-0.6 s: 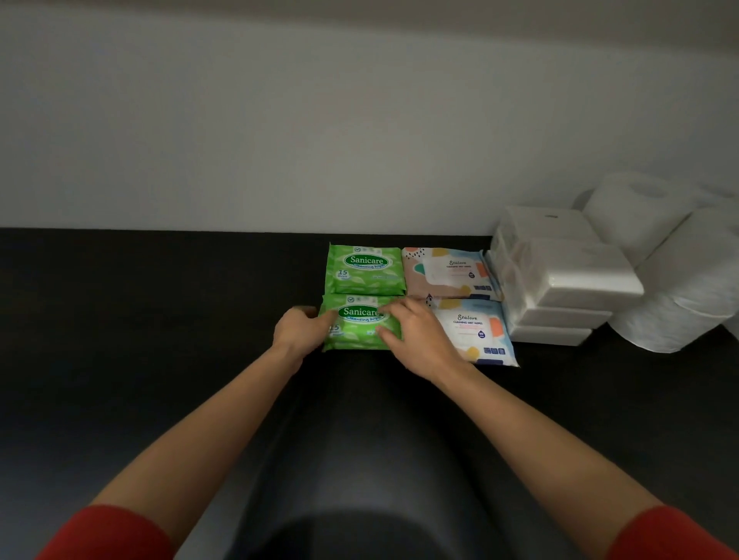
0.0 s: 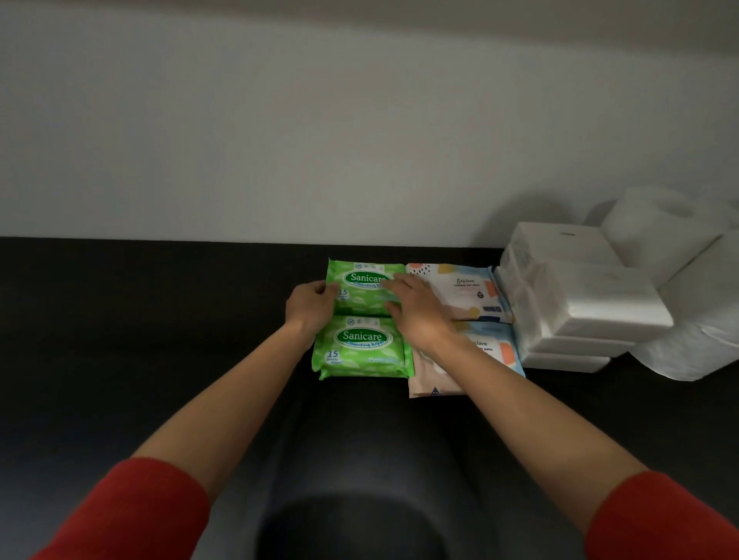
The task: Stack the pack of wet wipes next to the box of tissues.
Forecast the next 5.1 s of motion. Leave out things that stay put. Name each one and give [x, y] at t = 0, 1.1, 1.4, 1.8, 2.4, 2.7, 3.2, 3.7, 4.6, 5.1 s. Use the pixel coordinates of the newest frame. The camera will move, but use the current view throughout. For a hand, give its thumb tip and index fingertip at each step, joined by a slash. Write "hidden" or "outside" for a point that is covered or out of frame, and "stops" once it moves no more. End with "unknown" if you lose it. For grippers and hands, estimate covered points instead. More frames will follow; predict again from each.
left hand: [334, 281]/[340, 285] [335, 282]/[335, 280] [338, 279]/[321, 270] [380, 287]/[362, 272] [517, 316]/[487, 303] [571, 299]/[534, 306] [566, 284]/[543, 313] [555, 284]/[537, 321] [548, 277]/[521, 292] [552, 279]/[540, 293]
right hand: [388, 300]/[381, 276] [389, 299]/[381, 276] [388, 301]/[388, 272] [417, 303]/[423, 279] [594, 321]/[618, 292] [702, 301]/[721, 284] [674, 288]/[626, 310] [638, 292]/[598, 308] [634, 295]/[598, 304] [642, 288]/[600, 299]

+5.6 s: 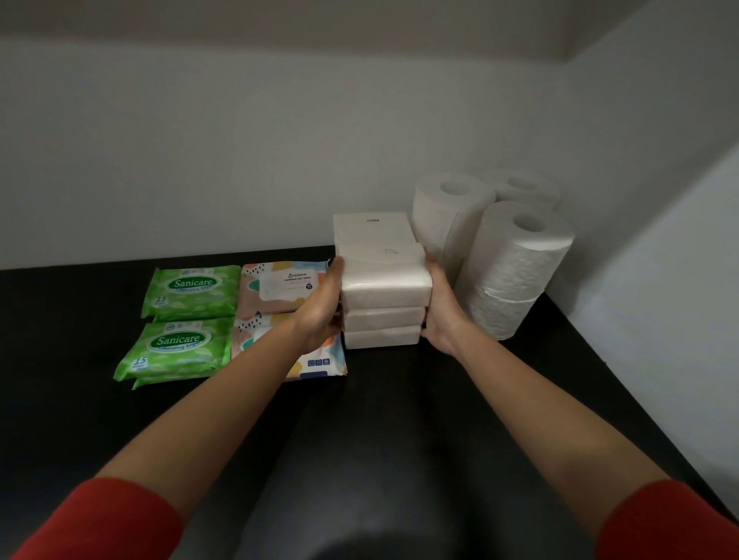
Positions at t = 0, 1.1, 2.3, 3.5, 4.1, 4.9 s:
left hand: [341, 259]/[350, 276] [331, 254]/[339, 280] [503, 310]/[474, 296] [478, 263]/[468, 275] [480, 261]/[476, 278] [489, 301]/[451, 294]
right hand: [424, 253]/[393, 274] [433, 252]/[418, 271] [553, 300]/[550, 309] [546, 273]/[528, 277] [548, 271]/[527, 275] [552, 291]/[536, 304]

